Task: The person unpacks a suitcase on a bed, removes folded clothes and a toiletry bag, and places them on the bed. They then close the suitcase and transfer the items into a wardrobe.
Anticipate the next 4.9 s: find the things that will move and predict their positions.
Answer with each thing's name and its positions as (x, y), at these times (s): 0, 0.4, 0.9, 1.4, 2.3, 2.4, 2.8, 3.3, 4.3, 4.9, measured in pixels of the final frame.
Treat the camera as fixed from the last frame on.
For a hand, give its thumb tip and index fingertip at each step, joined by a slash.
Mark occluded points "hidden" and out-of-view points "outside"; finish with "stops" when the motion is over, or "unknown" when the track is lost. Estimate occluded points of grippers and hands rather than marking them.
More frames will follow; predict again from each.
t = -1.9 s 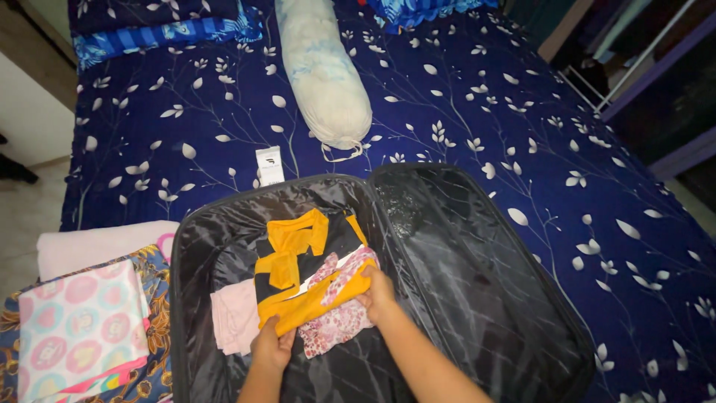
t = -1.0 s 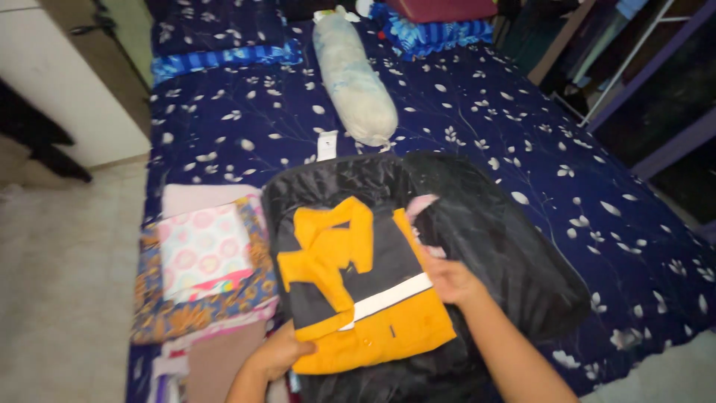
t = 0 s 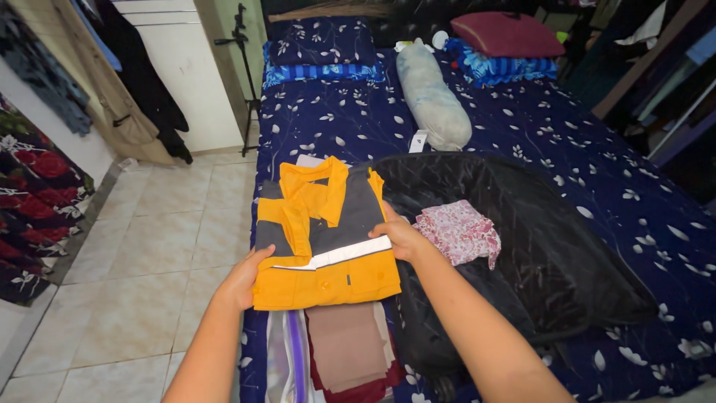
yellow and black polo shirt: (324, 235) (326, 215) (326, 222) (326, 224) (323, 215) stops
pink floral garment: (458, 233) (458, 233) (458, 233) (458, 233) (458, 233) (458, 233) (458, 233) (444, 243) (445, 235) (334, 327)
left hand: (273, 247)/(278, 243) (282, 232)/(282, 215) (288, 222)/(288, 223) (285, 233)/(276, 233) (417, 249)/(417, 242) (430, 253)/(429, 246) (435, 268)/(429, 268) (432, 268)/(421, 276) (413, 230)/(437, 241) (317, 326)/(315, 327)
right hand: (372, 235)/(367, 199) (362, 205)/(366, 185) (358, 213)/(366, 200) (358, 218)/(376, 197) (458, 271)/(469, 255) (469, 277)/(481, 262) (485, 265)/(494, 254) (457, 240)/(475, 233) (455, 223)/(448, 214) (361, 316)/(358, 298)

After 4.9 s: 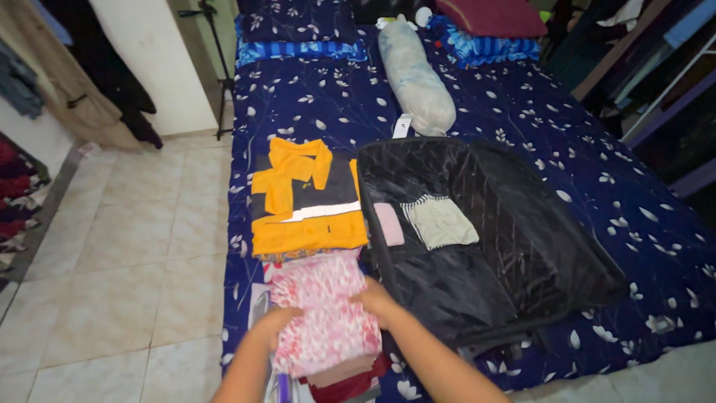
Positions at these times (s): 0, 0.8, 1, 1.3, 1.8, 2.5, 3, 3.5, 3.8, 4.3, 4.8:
pink floral garment: (322, 313) (327, 331) (331, 332) (333, 371) stops
cream garment with striped trim: (440, 222) (440, 222) (440, 222) (440, 222) (440, 222) (430, 231) (435, 232) (450, 228) (440, 217) (339, 268) (329, 318)
left hand: (304, 313)/(303, 314) (308, 333)/(296, 330) (312, 312)/(286, 297) (368, 259)/(354, 238) (444, 251)/(439, 235) (415, 249)/(401, 250) (426, 241)/(410, 237) (438, 232)/(427, 220) (420, 224)/(408, 205) (314, 260)/(305, 245) (305, 324)/(292, 306)
right hand: (350, 300)/(346, 283) (360, 324)/(374, 290) (359, 309)/(359, 278) (400, 255)/(403, 237) (487, 250)/(486, 244) (445, 234)/(456, 221) (443, 237)/(445, 233) (457, 234)/(453, 222) (448, 221)/(443, 205) (349, 264)/(347, 240) (345, 316)/(356, 280)

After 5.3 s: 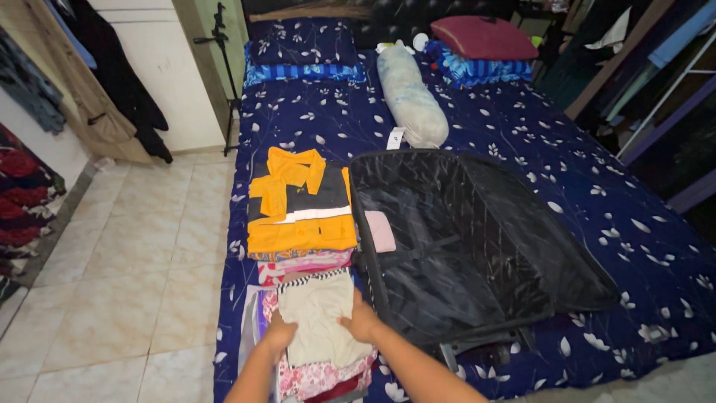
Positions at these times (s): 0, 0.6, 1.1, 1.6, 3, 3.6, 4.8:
folded light pink cloth: (379, 231) (379, 231) (379, 231) (379, 231) (403, 223) (316, 313) (325, 314)
left hand: (298, 325)/(290, 309) (304, 270)/(293, 256) (401, 262)/(396, 251) (386, 249)/(359, 250) (401, 222)/(388, 213) (303, 305)/(287, 297) (311, 307)/(287, 297)
right hand: (341, 322)/(358, 286) (361, 269)/(365, 257) (425, 275)/(421, 273) (414, 252)/(411, 253) (418, 224)/(398, 222) (326, 307)/(338, 278) (344, 327)/(350, 288)

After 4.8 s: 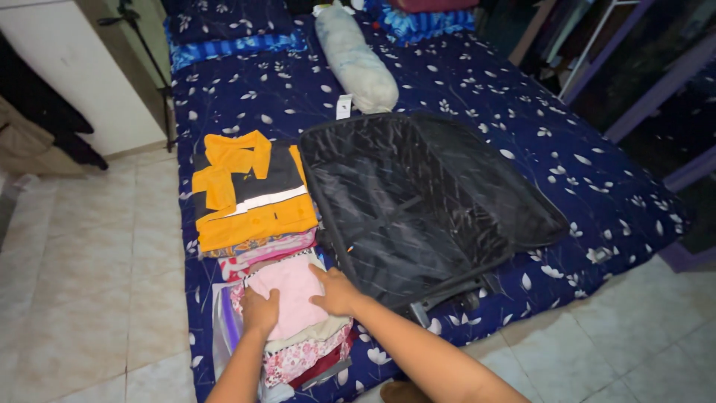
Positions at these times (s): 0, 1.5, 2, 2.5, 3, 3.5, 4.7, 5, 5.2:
black wheeled suitcase: (420, 207) (427, 211) (426, 202) (448, 195) (516, 188) (517, 190) (529, 184) (534, 186) (525, 187)
left hand: (276, 290)/(251, 284) (339, 265)/(321, 259) (336, 255)/(323, 245) (367, 256)/(350, 252) (442, 230)/(424, 222) (440, 232)/(419, 223) (446, 243)/(424, 225) (464, 243)/(439, 230) (474, 243)/(446, 229)
right hand: (312, 303)/(313, 264) (477, 229)/(486, 212) (475, 226)/(480, 212) (503, 215)/(500, 208) (573, 206)/(568, 193) (604, 209)/(629, 206) (670, 194)/(689, 179) (688, 154)/(705, 141) (656, 189)/(667, 151)

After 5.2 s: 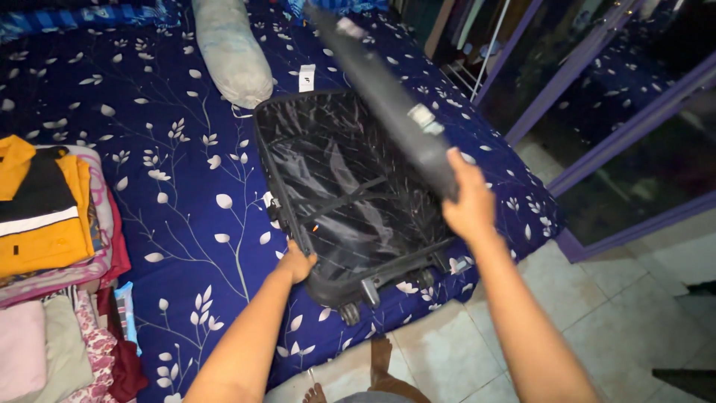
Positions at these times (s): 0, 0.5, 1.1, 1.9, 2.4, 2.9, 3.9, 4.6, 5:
left hand: (314, 255)/(291, 239) (310, 262)/(298, 247) (317, 281)/(298, 253) (252, 293)/(246, 282) (109, 387)/(84, 375) outside (52, 361)/(46, 326) (21, 394)/(39, 337) (24, 394)/(39, 336)
right hand: (453, 197)/(455, 155) (394, 271)/(366, 241) (388, 282)/(366, 244) (314, 258)/(309, 234) (205, 312)/(188, 292) (80, 341)/(56, 309) (68, 377)/(45, 337) (62, 381)/(37, 342) (61, 381)/(36, 341)

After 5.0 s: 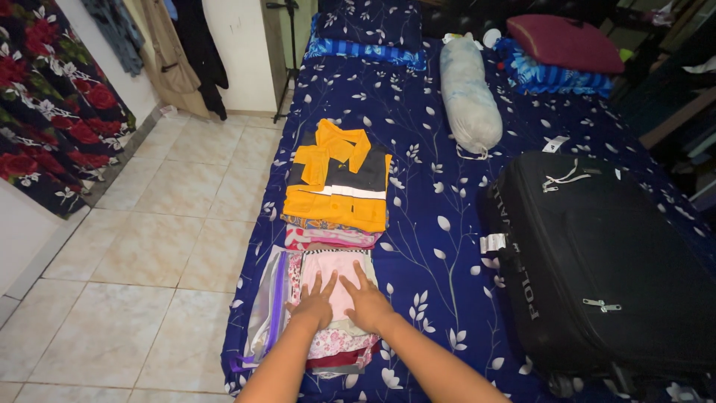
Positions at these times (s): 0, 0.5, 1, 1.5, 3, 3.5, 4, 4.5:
folded light pink cloth: (335, 282) (335, 282) (335, 282) (333, 283) (592, 336) outside outside outside
left hand: (321, 311)/(335, 272) (320, 315)/(336, 273) (320, 315)/(335, 274) (327, 305)/(331, 270) (568, 323)/(548, 300) outside outside outside
right hand: (348, 315)/(340, 276) (349, 315)/(340, 276) (348, 315)/(340, 276) (345, 284)/(362, 262) (594, 327)/(586, 307) outside outside outside

